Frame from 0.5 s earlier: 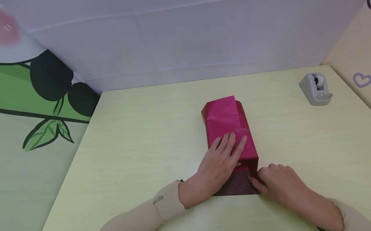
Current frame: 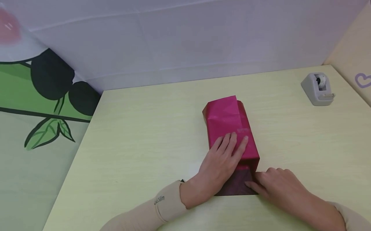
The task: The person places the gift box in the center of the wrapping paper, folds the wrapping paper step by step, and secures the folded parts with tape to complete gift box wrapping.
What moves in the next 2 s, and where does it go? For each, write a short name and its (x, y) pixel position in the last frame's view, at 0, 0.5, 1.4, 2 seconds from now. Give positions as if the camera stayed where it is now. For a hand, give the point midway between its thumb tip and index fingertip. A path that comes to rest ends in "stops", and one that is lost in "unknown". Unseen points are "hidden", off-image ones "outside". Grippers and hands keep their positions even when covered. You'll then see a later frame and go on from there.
right hand: (249, 187) (240, 185) (239, 176) (236, 175)

